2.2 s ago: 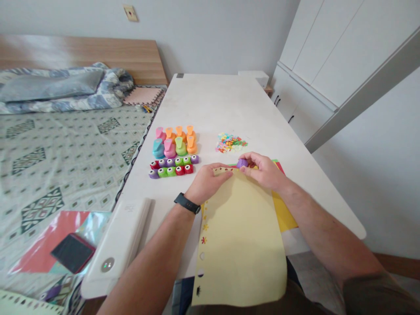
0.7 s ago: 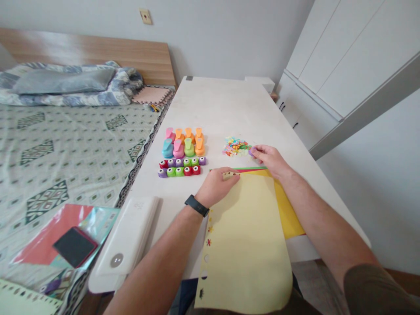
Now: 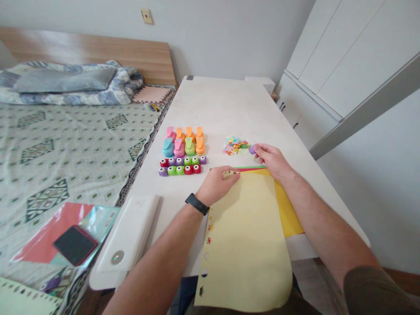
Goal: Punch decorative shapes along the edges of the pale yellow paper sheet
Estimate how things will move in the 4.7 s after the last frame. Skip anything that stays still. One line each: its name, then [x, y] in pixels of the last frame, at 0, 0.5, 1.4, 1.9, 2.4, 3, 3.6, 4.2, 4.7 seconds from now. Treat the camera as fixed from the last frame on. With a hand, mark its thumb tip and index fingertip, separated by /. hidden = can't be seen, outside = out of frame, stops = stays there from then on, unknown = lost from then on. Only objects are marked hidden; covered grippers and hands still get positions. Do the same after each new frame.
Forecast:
small purple craft punch: [253, 150] [218, 157] [206, 168] stops
pale yellow paper sheet: [246, 235] [247, 238] [245, 239] [244, 239] [244, 238] [248, 238] [248, 234] [252, 230] [257, 224]
left hand: [240, 175]/[241, 175] [240, 176]/[241, 174] [239, 178]/[240, 173] [239, 177]/[241, 172] [239, 176]/[241, 175] [240, 176]/[241, 176] [239, 173]/[237, 171] [237, 171]/[236, 170] [238, 170]/[235, 165]
right hand: [254, 148]/[251, 149] [217, 160]/[221, 154] [206, 170]/[206, 167] [202, 165]/[208, 164] [246, 157]/[249, 161] [261, 167]/[261, 169] [262, 165]/[261, 169] [262, 165]/[261, 169] [265, 163]/[264, 165]

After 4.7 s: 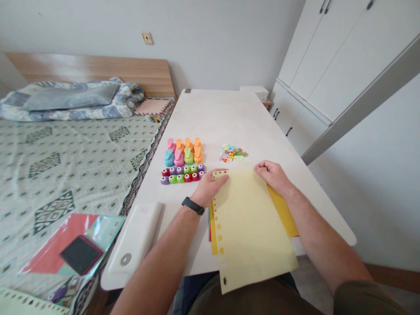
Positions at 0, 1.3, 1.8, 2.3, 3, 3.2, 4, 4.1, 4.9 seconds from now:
pale yellow paper sheet: [250, 225] [247, 224] [247, 226] [240, 232] [242, 223] [243, 224] [245, 227] [244, 226] [241, 227]
pink lever craft punch: [171, 144] [171, 144] [171, 144] [184, 144] [212, 142] [241, 158] [245, 171] stops
left hand: [232, 176]/[230, 172] [229, 173]/[230, 179] [229, 176]/[230, 181] [225, 171]/[227, 162] [228, 175]/[229, 180] [228, 175]/[231, 179] [232, 175]/[232, 179] stops
right hand: [256, 169]/[256, 171] [234, 152]/[237, 145] [174, 141]/[183, 137] [163, 146]/[174, 142] [212, 135]/[218, 135] [243, 152]/[246, 150] [247, 165]/[246, 163] [247, 167]/[245, 164] [246, 167]/[249, 165]

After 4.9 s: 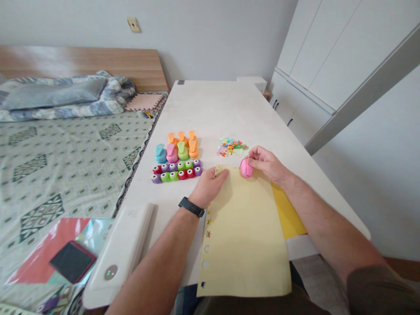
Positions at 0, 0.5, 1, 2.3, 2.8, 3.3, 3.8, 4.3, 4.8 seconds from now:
pale yellow paper sheet: [243, 228] [245, 229] [248, 229] [249, 230] [247, 229] [245, 228] [246, 230] [247, 239] [247, 241]
pink lever craft punch: [246, 168] [246, 168] [246, 168] [269, 128] [263, 128] [260, 129] [260, 135] [269, 133] [270, 133]
left hand: [232, 172]/[231, 177] [232, 172]/[232, 177] [233, 172]/[234, 174] [232, 171]/[233, 175] [231, 171]/[233, 176] [231, 172]/[230, 178] [231, 173]/[230, 178] [239, 185]/[238, 187] [241, 196]/[240, 194]
right hand: [247, 160]/[250, 158] [247, 162]/[259, 159] [247, 161]/[257, 159] [268, 122]/[272, 122] [264, 121]/[266, 122] [264, 121]/[256, 125] [261, 121]/[255, 131] [266, 124]/[271, 126] [268, 126]/[271, 127]

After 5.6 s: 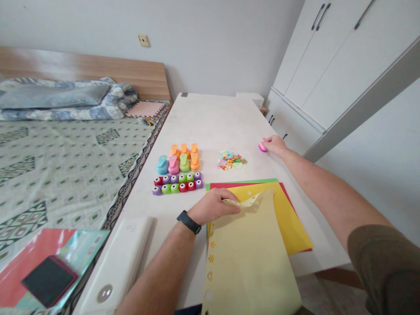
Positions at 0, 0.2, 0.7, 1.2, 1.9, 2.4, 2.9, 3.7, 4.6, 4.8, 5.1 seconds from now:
orange lever craft punch: [175, 150] [175, 150] [175, 150] [175, 150] [175, 150] [175, 150] [175, 150] [173, 150] [248, 162] [262, 171] [262, 173]
left hand: [241, 210]/[239, 208] [241, 210]/[239, 207] [240, 210]/[238, 207] [241, 211]/[239, 207] [241, 211]/[240, 206] [241, 211]/[240, 205] [239, 205]/[237, 206] [235, 199]/[235, 196] [236, 199]/[239, 194] [238, 199]/[240, 194] [240, 199]/[242, 195]
right hand: [264, 145]/[266, 145] [259, 142]/[261, 142] [256, 142]/[260, 143] [260, 140]/[265, 142] [258, 180]/[255, 183] [258, 176]/[251, 178] [235, 164]/[236, 162] [170, 152]/[180, 147] [256, 157]/[260, 157] [269, 167]/[271, 165] [268, 170]/[268, 165]

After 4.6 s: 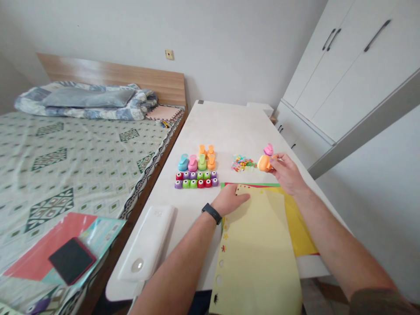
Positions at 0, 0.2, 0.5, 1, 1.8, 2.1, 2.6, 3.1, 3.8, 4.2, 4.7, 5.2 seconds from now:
pale yellow paper sheet: [258, 249] [260, 251] [263, 250] [265, 248] [265, 244] [264, 244] [263, 241] [262, 241] [260, 241] stops
orange lever craft punch: [264, 164] [276, 173] [277, 175] [275, 175] [275, 174] [275, 176] [273, 182] [275, 182] [275, 187] stops
right hand: [271, 160]/[274, 160] [282, 170]/[283, 169] [282, 173]/[281, 169] [278, 175]/[276, 168] [278, 175]/[275, 168] [277, 177]/[273, 169] [273, 181]/[268, 174] [275, 183]/[269, 174] [274, 189]/[267, 180] stops

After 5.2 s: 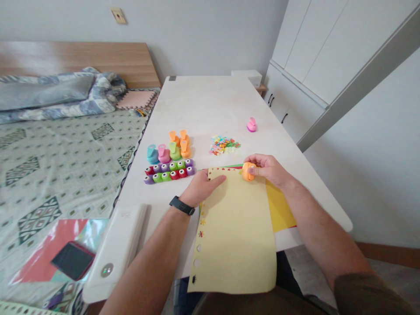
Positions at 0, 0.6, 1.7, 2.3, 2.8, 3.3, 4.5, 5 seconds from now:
pale yellow paper sheet: [234, 227] [237, 227] [237, 227] [236, 231] [239, 239] [239, 240] [237, 237] [237, 242]
orange lever craft punch: [249, 171] [250, 170] [257, 154] [260, 152] [259, 153] [264, 147] [259, 125] [259, 123]
left hand: [228, 178]/[228, 176] [228, 178]/[229, 176] [227, 178]/[228, 176] [227, 181]/[229, 180] [229, 191]/[227, 191] stops
right hand: [247, 171]/[245, 164] [247, 169]/[247, 163] [263, 146]/[264, 147] [267, 143]/[266, 148] [267, 144]/[266, 148] [269, 139]/[271, 141] [258, 121]/[259, 115] [259, 126]/[260, 119]

